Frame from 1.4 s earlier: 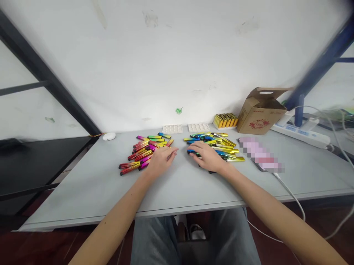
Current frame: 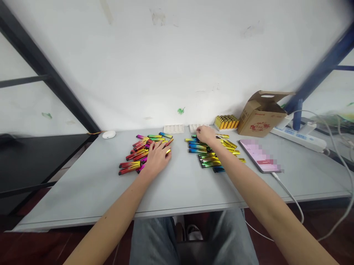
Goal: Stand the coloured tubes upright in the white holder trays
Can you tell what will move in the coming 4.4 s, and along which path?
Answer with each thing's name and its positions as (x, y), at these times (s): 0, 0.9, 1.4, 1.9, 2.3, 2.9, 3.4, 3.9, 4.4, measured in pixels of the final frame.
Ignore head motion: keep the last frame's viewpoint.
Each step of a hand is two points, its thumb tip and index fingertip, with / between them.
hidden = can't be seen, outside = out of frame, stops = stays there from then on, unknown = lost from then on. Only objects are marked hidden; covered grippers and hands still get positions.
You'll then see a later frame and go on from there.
white holder tray: (197, 128) (177, 135) (172, 156) (182, 150) (186, 147) stops
blue and gold tube: hidden hidden hidden hidden hidden (209, 142) (204, 139) (204, 130) (205, 138)
left hand: (170, 151)/(172, 149) (161, 150)/(162, 142) (167, 156)/(169, 149) (175, 156)/(176, 148) (181, 154)/(181, 147) (179, 154)/(179, 144) (179, 153)/(180, 146) (179, 153)/(180, 146) (176, 153)/(176, 144)
right hand: (198, 131)/(198, 132) (182, 141)/(180, 140) (175, 162)/(173, 158) (197, 150)/(195, 142) (203, 148)/(199, 141) (207, 145)/(204, 140) (208, 141)/(207, 139) (198, 130)/(197, 129) (203, 135)/(201, 138)

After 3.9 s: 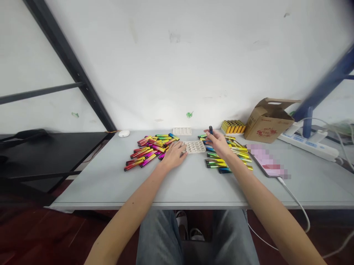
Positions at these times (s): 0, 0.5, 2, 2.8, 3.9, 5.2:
blue and gold tube: (211, 132) (212, 140) (209, 143) (208, 143) (201, 138) (199, 137)
left hand: (187, 154)/(187, 147) (184, 153)/(185, 145) (182, 151)/(184, 147) (182, 152)/(184, 148) (191, 158)/(193, 152) (188, 156)/(190, 150)
right hand: (206, 133)/(204, 132) (210, 137)/(208, 140) (211, 134)/(207, 145) (205, 142)/(201, 140) (200, 138)/(199, 135) (212, 133)/(209, 132)

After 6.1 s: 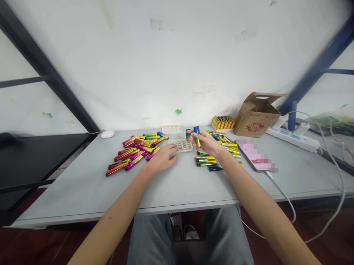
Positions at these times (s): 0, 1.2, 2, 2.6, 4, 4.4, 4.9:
blue and gold tube: (197, 136) (200, 137) (200, 137) (199, 138) (189, 139) (189, 138) (193, 138)
right hand: (193, 134)/(190, 134) (201, 126)/(201, 136) (199, 129)/(201, 136) (198, 131)/(199, 137) (190, 138)/(188, 136) (189, 136)/(186, 134) (189, 138)/(188, 127)

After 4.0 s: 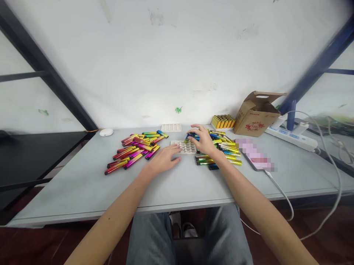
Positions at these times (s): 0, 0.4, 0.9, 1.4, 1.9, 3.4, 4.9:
right hand: (190, 137)/(187, 135) (189, 135)/(186, 133) (189, 136)/(188, 126) (191, 136)/(190, 127) (191, 135)/(189, 130) (202, 135)/(200, 134) (202, 127)/(202, 126)

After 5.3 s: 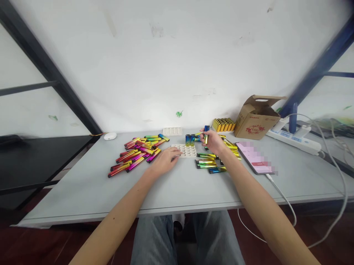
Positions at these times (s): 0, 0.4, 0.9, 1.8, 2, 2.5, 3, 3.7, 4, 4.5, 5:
blue and gold tube: (206, 135) (206, 136) (207, 136) (204, 136) (208, 133) (183, 144) (188, 148) (188, 148) (188, 148) (183, 148) (185, 142)
left hand: (177, 157)/(183, 154) (177, 157)/(183, 154) (177, 157)/(183, 154) (178, 157)/(184, 154) (177, 157)/(185, 157) (178, 158)/(186, 158) (179, 156)/(183, 155) (179, 157)/(177, 148) (180, 158)/(181, 149) (180, 153)/(181, 153) (179, 153)/(179, 147)
right hand: (204, 134)/(203, 131) (207, 125)/(205, 136) (206, 129)/(208, 136) (207, 125)/(202, 133) (207, 125)/(205, 129) (188, 139)/(186, 138) (198, 138)/(198, 139) (196, 146)/(198, 145) (193, 150)/(192, 147) (184, 147)/(185, 145) (185, 143)/(185, 140)

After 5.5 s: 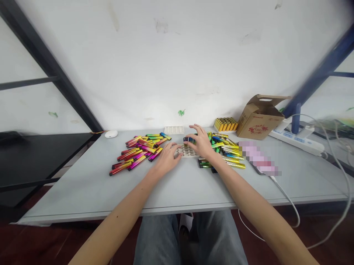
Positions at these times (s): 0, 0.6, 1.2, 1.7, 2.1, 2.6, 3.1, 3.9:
blue and gold tube: hidden hidden (204, 139) (204, 138) (211, 130) (187, 146) (174, 143) (172, 146)
left hand: (181, 153)/(182, 148) (182, 155)/(182, 151) (180, 156)/(179, 153) (180, 156)/(180, 152) (182, 154)/(181, 148) (190, 150)/(191, 149) (175, 140)/(179, 140) (169, 135)/(176, 145)
right hand: (185, 142)/(186, 138) (189, 140)/(188, 131) (202, 141)/(199, 138) (202, 137)/(199, 136) (210, 124)/(211, 121) (190, 141)/(188, 138) (220, 123)/(203, 125) (219, 123)/(200, 127)

